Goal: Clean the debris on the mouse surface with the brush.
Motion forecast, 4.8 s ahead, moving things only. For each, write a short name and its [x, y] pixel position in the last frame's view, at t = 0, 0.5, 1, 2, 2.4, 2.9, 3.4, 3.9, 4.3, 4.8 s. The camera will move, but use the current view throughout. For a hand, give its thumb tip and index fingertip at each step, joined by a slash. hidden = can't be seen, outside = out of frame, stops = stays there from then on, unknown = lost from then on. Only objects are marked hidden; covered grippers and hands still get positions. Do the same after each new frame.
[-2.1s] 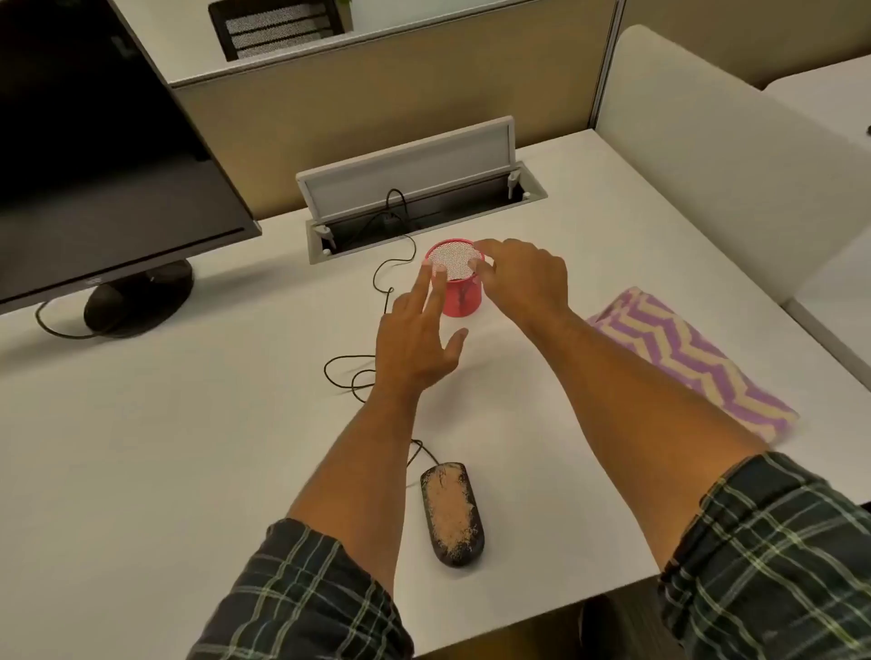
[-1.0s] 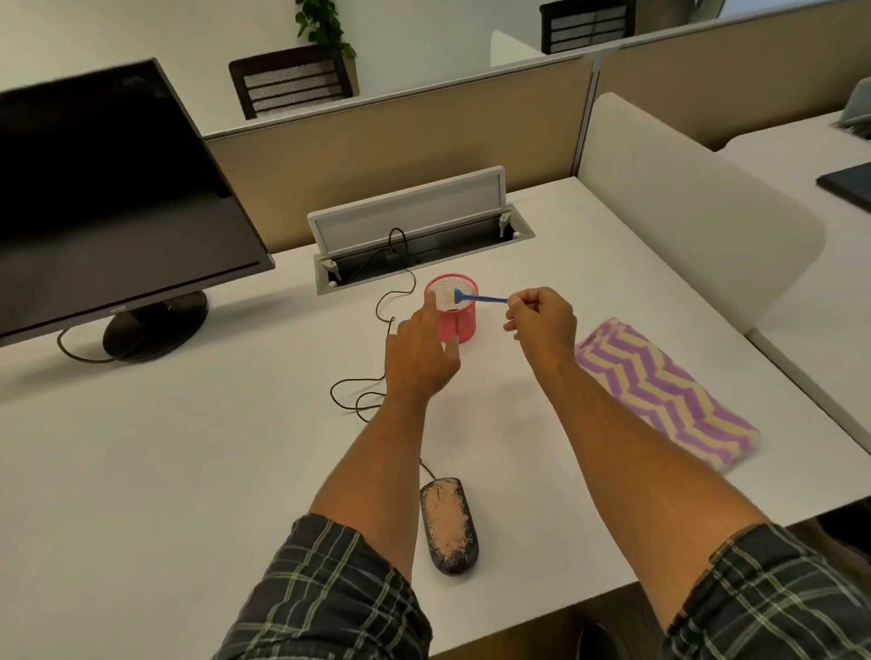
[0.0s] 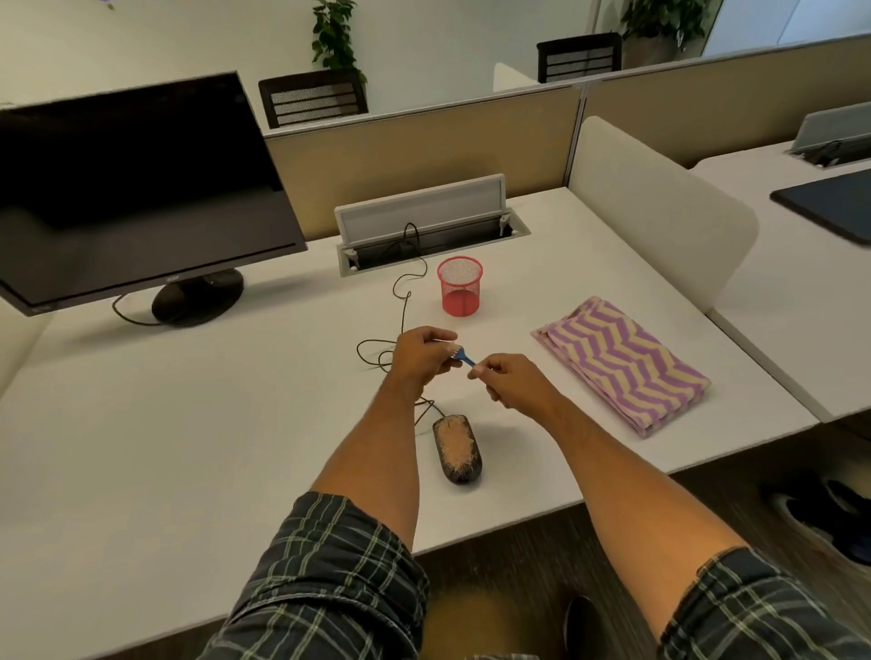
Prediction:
small blue brush: [467, 359] [441, 384] [436, 387] [465, 391] [478, 405] [473, 410] [474, 413] [476, 415] [468, 404] [472, 411]
left hand: [450, 356]/[453, 342] [437, 355]/[431, 370] [423, 378]/[420, 383] [446, 418]/[422, 427] [468, 481]/[422, 418] [475, 484]/[425, 416] [474, 487]/[431, 417] stops
right hand: [477, 367]/[472, 378] [457, 389]/[447, 398] [450, 396]/[443, 405] [476, 392]/[484, 405] [485, 405]/[491, 421] [480, 412]/[489, 427] [483, 415]/[491, 429] [485, 417]/[493, 429] [477, 403]/[486, 411] [478, 402]/[485, 405]

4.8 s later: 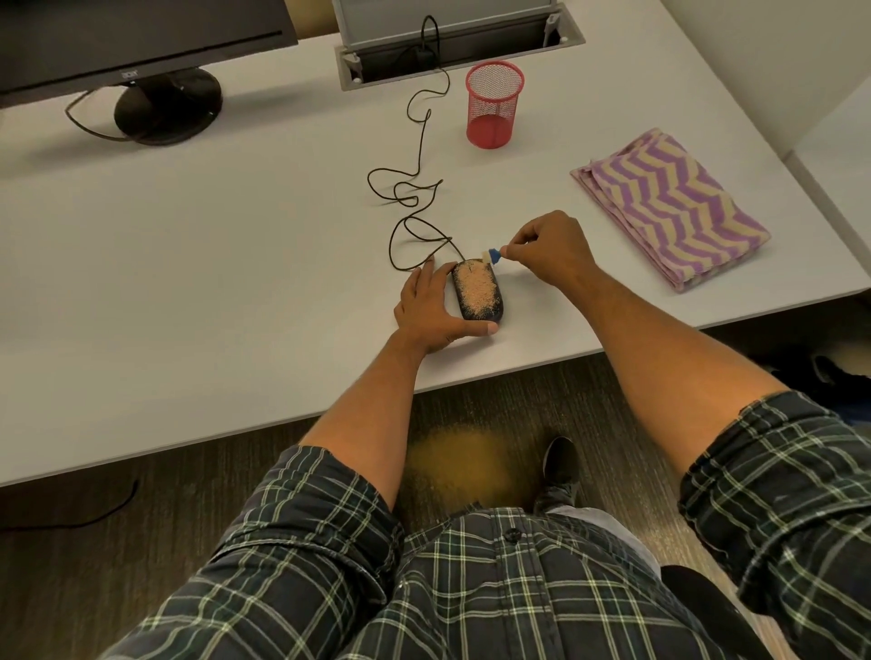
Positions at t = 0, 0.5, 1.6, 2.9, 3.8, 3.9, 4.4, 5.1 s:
small blue brush: [495, 254] [477, 256] [478, 258] [489, 258] [495, 253] [486, 262] [488, 262] [491, 256]
right hand: [504, 245]/[510, 249] [488, 244]/[492, 244] [492, 247]/[496, 249] stops

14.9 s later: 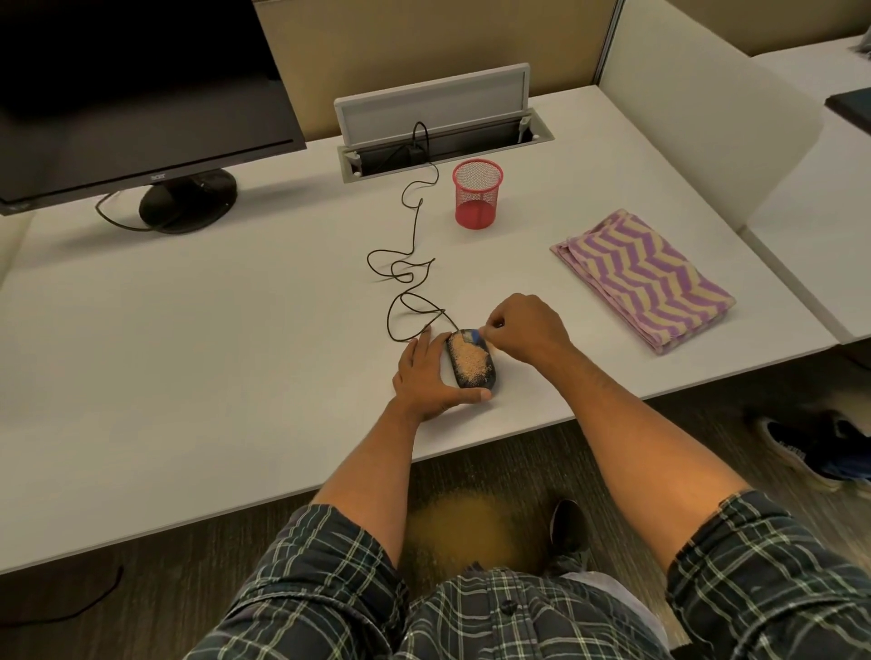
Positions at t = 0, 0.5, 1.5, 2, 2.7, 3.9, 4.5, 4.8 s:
small blue brush: [475, 335] [474, 328] [487, 339] [487, 334] [483, 336] [496, 341] [482, 335] [475, 335]

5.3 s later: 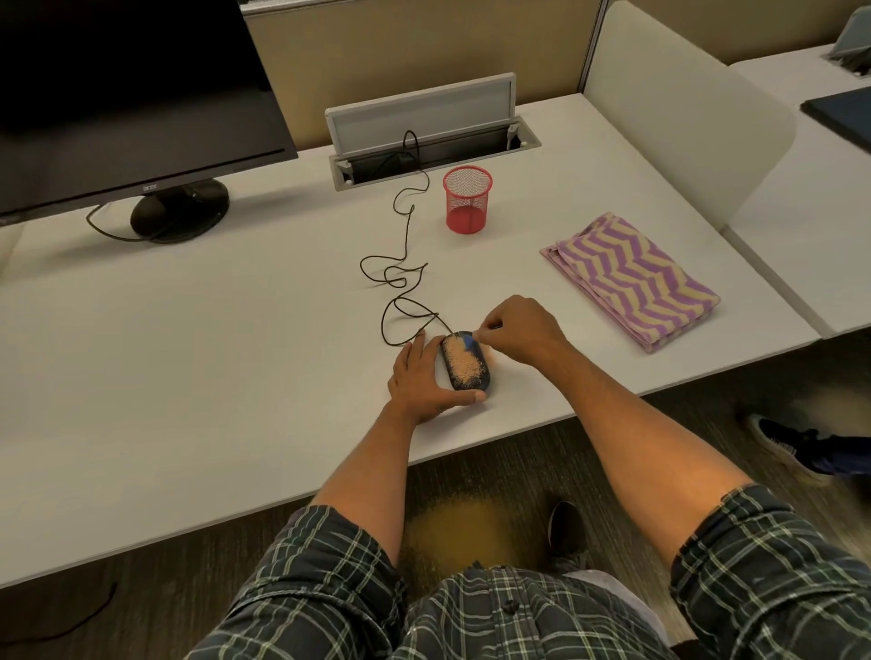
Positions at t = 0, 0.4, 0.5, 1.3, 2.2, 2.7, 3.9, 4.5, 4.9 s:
small blue brush: [470, 340] [479, 334] [483, 342] [475, 339] [474, 343] [481, 349] [483, 342] [484, 343] [491, 361]
right hand: [485, 333]/[489, 339] [492, 332]/[497, 339] [493, 332]/[498, 340] [484, 334]/[490, 335] [483, 332]/[486, 335] [488, 336]/[494, 337] [494, 335]/[500, 340] [495, 338]/[500, 342] [497, 348]/[503, 348]

